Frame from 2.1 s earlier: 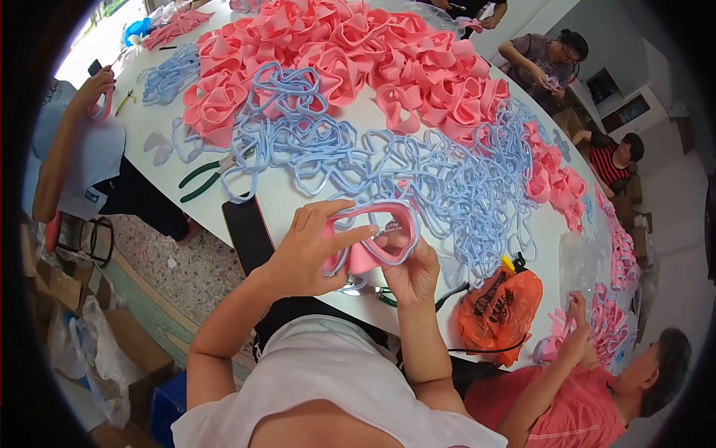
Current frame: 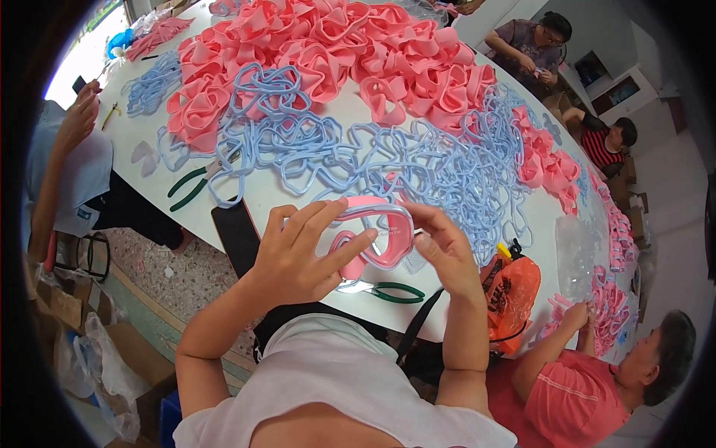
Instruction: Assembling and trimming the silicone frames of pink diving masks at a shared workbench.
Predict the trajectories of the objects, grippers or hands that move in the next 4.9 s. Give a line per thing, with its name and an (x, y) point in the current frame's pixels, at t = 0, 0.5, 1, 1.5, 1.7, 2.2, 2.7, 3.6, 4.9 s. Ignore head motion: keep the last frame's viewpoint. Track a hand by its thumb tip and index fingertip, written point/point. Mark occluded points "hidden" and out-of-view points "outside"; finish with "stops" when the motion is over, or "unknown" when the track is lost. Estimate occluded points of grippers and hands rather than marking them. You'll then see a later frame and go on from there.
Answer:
pink diving mask with clear lens: (360, 233) (362, 237) (351, 232) (357, 235) (354, 233) (350, 239) (346, 246) (350, 256) (343, 243)
left hand: (340, 258)/(372, 231) (344, 259)/(370, 234) (348, 253)/(368, 235) (352, 261)/(377, 236) (348, 259)/(375, 237) (321, 254)/(346, 213) (334, 253)/(355, 207) (341, 261)/(361, 214) (322, 250)/(341, 218)
right hand: (412, 237)/(403, 203) (408, 253)/(403, 211) (431, 260)/(447, 224) (422, 221)/(398, 185) (406, 225)/(384, 196) (405, 214)/(396, 189) (361, 256)/(356, 212) (357, 253)/(360, 224) (375, 258)/(370, 242)

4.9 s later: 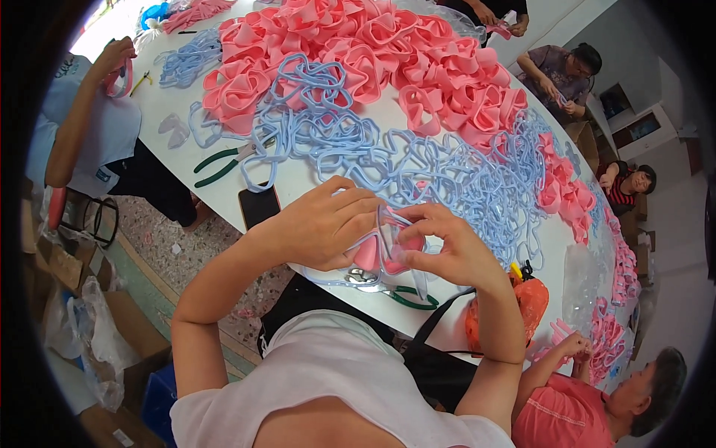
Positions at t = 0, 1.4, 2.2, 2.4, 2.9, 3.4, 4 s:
pink diving mask with clear lens: (377, 241) (394, 226) (397, 224) (399, 224) (400, 223) (401, 225) (393, 226)
left hand: (354, 245)/(380, 216) (367, 245)/(382, 200) (378, 240)/(388, 209) (380, 236)/(391, 213) (379, 235)/(387, 211) (381, 237)/(378, 225) (376, 244)/(374, 239)
right hand: (405, 259)/(402, 243) (431, 253)/(427, 229) (415, 253)/(408, 218) (415, 256)/(410, 221) (412, 249)/(410, 221) (414, 249)/(410, 220) (410, 239)/(414, 197)

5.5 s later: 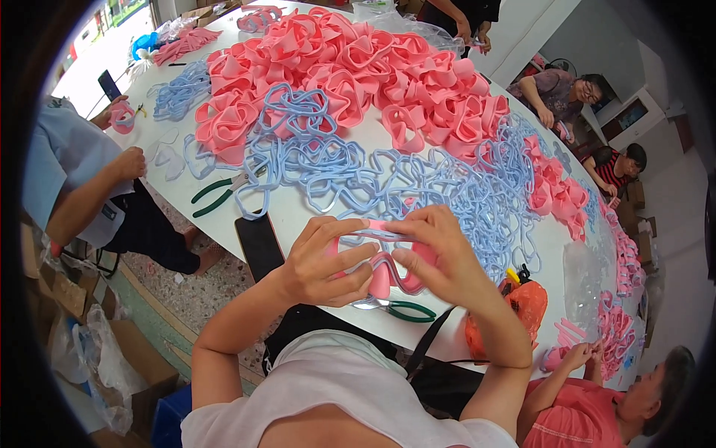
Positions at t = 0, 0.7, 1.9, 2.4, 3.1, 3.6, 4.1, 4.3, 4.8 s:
pink diving mask with clear lens: (381, 255) (379, 218) (387, 231) (377, 205) (366, 227) (363, 231) (323, 214) (282, 215) (261, 225)
light blue mask frame: hidden (339, 285) (339, 285) (339, 285) (339, 285) (339, 285) (339, 285) (338, 281) (349, 259)
left hand: (365, 269)/(364, 266) (353, 214)/(370, 189) (350, 222)/(350, 177) (345, 201)/(339, 169) (347, 258)/(358, 217) (339, 254)/(352, 216) (313, 240)/(308, 203) (282, 238)/(268, 203) (250, 251)/(237, 215)
right hand: (398, 258)/(394, 221) (400, 219)/(404, 207) (402, 231)/(408, 217) (413, 218)/(420, 202) (412, 231)/(414, 207) (410, 257)/(410, 247) (409, 236)/(414, 224) (380, 290)/(379, 268) (432, 245)/(435, 237)

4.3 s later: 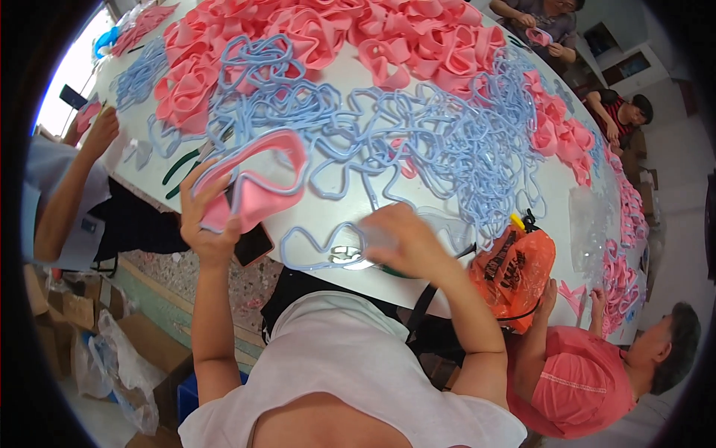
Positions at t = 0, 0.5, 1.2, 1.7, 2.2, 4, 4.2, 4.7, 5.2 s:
pink diving mask with clear lens: (246, 183) (227, 197) (232, 197) (241, 201) (265, 215) (333, 228) (338, 224) (314, 186) (304, 198)
light blue mask frame: (322, 246) (332, 230) stops
light blue mask frame: hidden (432, 182) (510, 149) (452, 162) (438, 160) (336, 231) (340, 228) (316, 194) (305, 204)
left hand: (248, 210)/(230, 172) (217, 231)/(201, 192) (220, 231)/(207, 194) (229, 234)/(214, 194) (265, 245)/(238, 206) (332, 246)/(328, 218) (332, 242)/(331, 218) (297, 215)/(295, 196) (286, 221)/(281, 201)
right hand: (372, 250)/(369, 225) (429, 192)/(432, 183) (534, 147)/(531, 146) (458, 155)/(460, 148) (450, 144)/(454, 135) (356, 238)/(349, 218) (356, 236)/(348, 217) (374, 228)/(378, 202) (411, 280)/(408, 258)

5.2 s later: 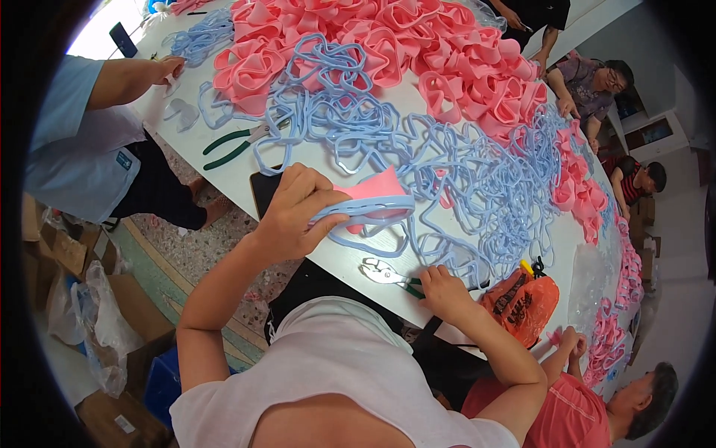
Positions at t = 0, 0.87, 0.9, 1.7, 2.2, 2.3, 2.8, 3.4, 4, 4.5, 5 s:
pink diving mask with clear lens: (364, 202) (351, 225) (351, 225) (355, 215) (357, 213) (357, 213) (359, 220) (365, 215) (338, 189) (376, 222) (399, 223)
green-handled pliers: (405, 281) (428, 226) (428, 226) (427, 219) (433, 217) (435, 219) (436, 218) (438, 225) (403, 283) stops
light blue mask frame: (364, 207) (351, 233) (352, 233) (356, 225) (360, 224) (361, 225) (363, 229) (371, 231) (336, 185) (376, 215) (400, 217)
left hand: (340, 219)/(343, 199) (340, 245)/(346, 223) (340, 245)/(346, 222) (342, 231)/(352, 215) (340, 231)/(348, 214) (340, 231)/(348, 214) (349, 241)/(354, 220) (358, 243)/(364, 221) (314, 197)/(309, 183) (354, 220)/(353, 203) (391, 221)/(398, 207)
right hand: (423, 301)/(426, 280) (476, 212)/(470, 190) (475, 211)/(471, 192) (473, 214)/(467, 193) (478, 208)/(472, 184) (481, 209)/(476, 186) (480, 202)/(476, 181) (482, 215)/(477, 192) (410, 292)/(426, 276) (436, 232)/(445, 200) (415, 219)/(414, 203)

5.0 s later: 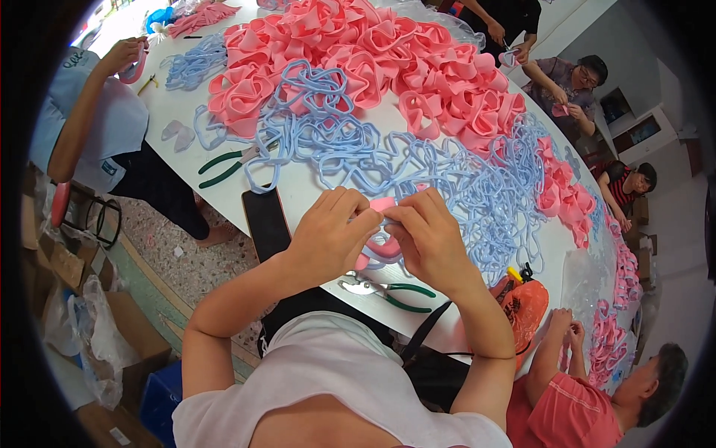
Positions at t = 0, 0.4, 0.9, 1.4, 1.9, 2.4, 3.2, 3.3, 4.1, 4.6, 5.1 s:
pink diving mask with clear lens: (377, 233) (384, 205) (383, 239) (379, 230) (372, 220) (371, 211) (377, 226) (377, 226) (344, 225) (360, 239) (371, 227)
light blue mask frame: (378, 227) (387, 199) (384, 231) (379, 244) (372, 232) (370, 220) (375, 222) (376, 222) (340, 225) (356, 239) (369, 223)
left hand: (370, 232)/(376, 217) (363, 206)/(356, 192) (380, 233)/(390, 210) (370, 251)/(383, 232) (362, 239)/(376, 220) (362, 228)/(375, 206) (374, 208)/(378, 193) (375, 204)/(378, 191) (330, 165)/(338, 164) (362, 199)/(364, 187) (369, 189)/(368, 179)
right hand: (393, 228)/(390, 213) (406, 211)/(419, 195) (396, 242)/(398, 220) (388, 259)/(391, 237) (383, 245)/(387, 226) (382, 232)/(383, 211) (381, 211)/(387, 195) (382, 208)/(387, 191) (403, 278)/(404, 263) (376, 239)/(378, 239) (393, 210)/(398, 185)

